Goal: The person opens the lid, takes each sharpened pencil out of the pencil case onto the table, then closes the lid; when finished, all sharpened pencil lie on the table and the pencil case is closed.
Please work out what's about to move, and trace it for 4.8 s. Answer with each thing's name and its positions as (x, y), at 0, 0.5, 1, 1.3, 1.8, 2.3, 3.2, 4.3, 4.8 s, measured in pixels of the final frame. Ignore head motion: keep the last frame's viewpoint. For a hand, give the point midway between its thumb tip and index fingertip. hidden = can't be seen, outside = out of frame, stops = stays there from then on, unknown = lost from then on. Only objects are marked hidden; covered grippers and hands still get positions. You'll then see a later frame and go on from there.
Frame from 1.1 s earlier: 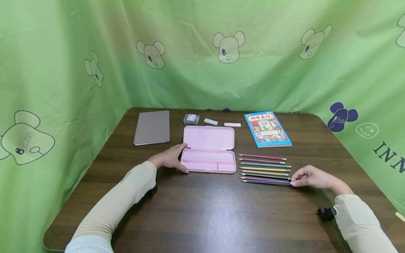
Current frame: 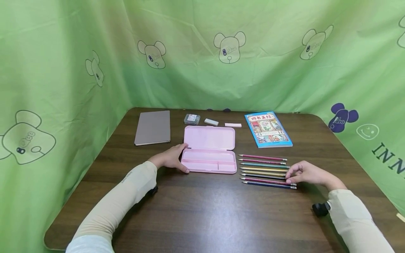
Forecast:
right hand: (292, 182) (281, 176) (270, 170) (264, 165) (254, 157) (246, 147) (239, 140) (236, 162) (227, 165)

